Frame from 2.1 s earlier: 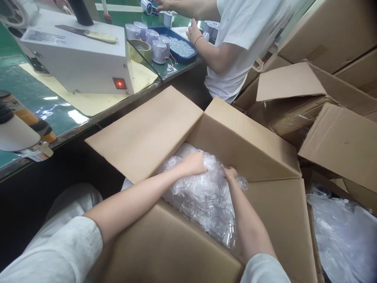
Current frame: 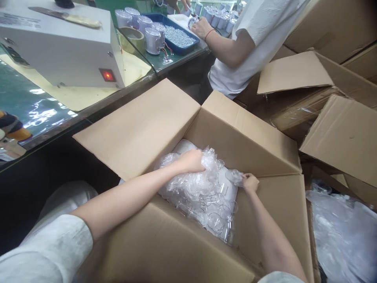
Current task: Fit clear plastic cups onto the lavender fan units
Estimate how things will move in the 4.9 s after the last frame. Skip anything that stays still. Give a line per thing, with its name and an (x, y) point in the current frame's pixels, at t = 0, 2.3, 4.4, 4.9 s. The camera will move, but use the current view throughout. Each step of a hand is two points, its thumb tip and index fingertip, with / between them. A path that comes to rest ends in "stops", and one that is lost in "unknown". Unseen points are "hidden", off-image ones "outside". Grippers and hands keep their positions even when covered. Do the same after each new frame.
crumpled plastic packing wrap: (199, 181) (350, 254) hidden hidden
left hand: (201, 169)/(200, 166) (255, 196)/(259, 193) unknown
right hand: (241, 175)/(242, 177) (302, 236)/(303, 233) unknown

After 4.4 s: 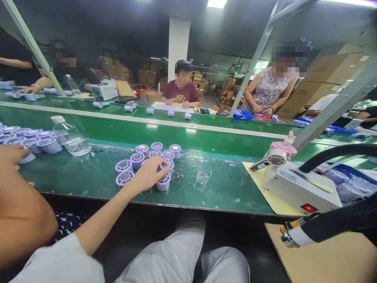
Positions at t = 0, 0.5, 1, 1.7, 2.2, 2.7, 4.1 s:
lavender fan unit: (175, 151) (177, 149) (212, 242) (216, 269) (225, 263) (228, 260) (236, 282)
clear plastic cup: hidden hidden (241, 259) (251, 280) outside (240, 273) outside
left hand: (168, 168)/(167, 168) (180, 154)/(180, 147) (219, 213)/(220, 241) (229, 265)/(230, 273) outside/(233, 259) (229, 280)/(233, 249) outside/(246, 265)

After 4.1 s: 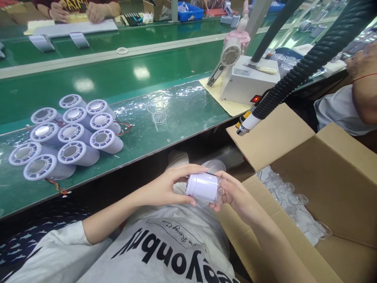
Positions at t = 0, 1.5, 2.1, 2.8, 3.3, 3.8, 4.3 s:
lavender fan unit: (202, 188) (202, 192) (206, 185) (115, 42) (102, 80) (118, 78) (118, 78)
clear plastic cup: (212, 189) (206, 193) (210, 185) (119, 43) (104, 82) (119, 80) (119, 80)
clear plastic cup: (159, 113) (159, 113) (159, 113) (159, 113) (158, 123) (185, 142) (182, 148)
lavender fan unit: (100, 109) (100, 109) (100, 109) (100, 109) (100, 109) (101, 105) (73, 63)
left hand: (197, 208)/(209, 170) (193, 213)/(208, 173) (203, 198)/(205, 169) (121, 57)/(96, 11) (107, 86)/(99, 71) (109, 97)/(110, 100) (86, 70)/(86, 66)
right hand: (218, 180)/(211, 183) (208, 213)/(209, 177) (208, 207)/(217, 166) (173, 128)/(178, 113) (158, 121)/(164, 123) (189, 134)/(183, 135) (186, 140)/(177, 138)

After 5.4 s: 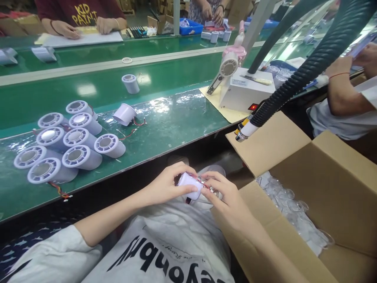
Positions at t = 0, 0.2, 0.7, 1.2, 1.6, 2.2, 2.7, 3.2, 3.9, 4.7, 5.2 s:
clear plastic cup: (209, 189) (207, 190) (203, 193) (205, 191) (204, 198) (207, 193) (201, 195) (203, 197) (204, 203) stops
lavender fan unit: (190, 186) (192, 187) (185, 188) (189, 190) (193, 195) (196, 192) (192, 194) (194, 195) (196, 201) stops
left hand: (198, 192)/(199, 179) (195, 208)/(201, 178) (191, 188)/(195, 180) (194, 203)/(198, 181) (189, 211)/(201, 182) (197, 210)/(201, 180) (188, 210)/(197, 175) (188, 210)/(196, 177) (183, 225)/(201, 185) (184, 223)/(203, 188) (190, 221)/(204, 184)
right hand: (204, 187)/(202, 195) (206, 184)/(207, 199) (205, 197)/(203, 186) (198, 195)/(196, 193) (210, 188)/(213, 202) (206, 188)/(203, 197) (201, 213)/(200, 192) (203, 215)/(203, 186) (208, 215)/(206, 190) (210, 185)/(198, 208) (210, 185)/(196, 211)

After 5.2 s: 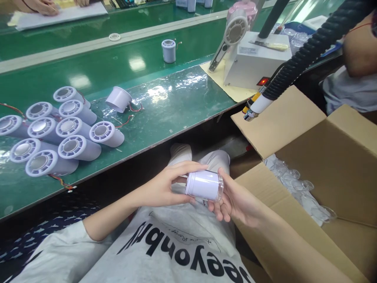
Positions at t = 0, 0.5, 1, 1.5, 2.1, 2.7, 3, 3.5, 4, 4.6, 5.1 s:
clear plastic cup: (213, 186) (212, 184) (216, 188) (229, 186) (258, 194) hidden hidden hidden hidden hidden hidden
lavender fan unit: (203, 185) (201, 182) (203, 186) (182, 174) (170, 167) (208, 177) (234, 185) (230, 175) (218, 171) (210, 179) (211, 174)
clear plastic cup: hidden hidden hidden hidden hidden hidden hidden hidden (368, 205) (227, 176) (227, 178)
left hand: (197, 205)/(210, 168) (196, 203)/(206, 163) (191, 210)/(207, 165) (179, 171)/(183, 169) (169, 158)/(174, 159) (208, 168)/(216, 168) (237, 182)/(238, 175) (241, 162)/(234, 166) (222, 157)/(223, 162) (218, 174)/(220, 175) (215, 193)/(221, 167)
right hand: (216, 169)/(203, 195) (223, 185)/(219, 170) (214, 205)/(221, 171) (227, 201)/(243, 173) (254, 213)/(295, 190) unknown

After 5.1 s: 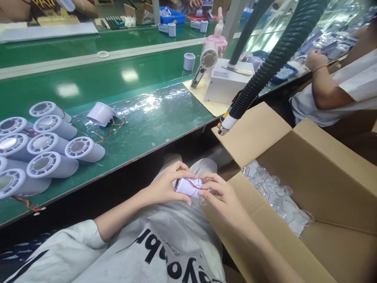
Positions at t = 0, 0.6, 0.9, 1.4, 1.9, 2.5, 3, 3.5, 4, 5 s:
lavender fan unit: (189, 187) (195, 190) (197, 195) (198, 198) (199, 201) (196, 197) (196, 200) (198, 202) (201, 199) hidden
clear plastic cup: (204, 191) (205, 193) (206, 197) (207, 199) (207, 203) (205, 200) (204, 203) (202, 203) (204, 200) hidden
left hand: (192, 206)/(199, 180) (193, 203)/(200, 174) (191, 215)/(205, 178) (188, 220)/(206, 182) (188, 222)/(206, 186) (193, 216)/(201, 181) (191, 220)/(201, 182) (188, 220)/(200, 180) (194, 222)/(201, 179) unknown
right hand: (202, 190)/(199, 195) (205, 206)/(203, 187) (209, 211)/(207, 184) (212, 203)/(209, 186) (214, 185)/(205, 199) (217, 199)/(211, 187) (213, 214)/(210, 198) (206, 213)/(202, 191) (214, 225)/(213, 179) unknown

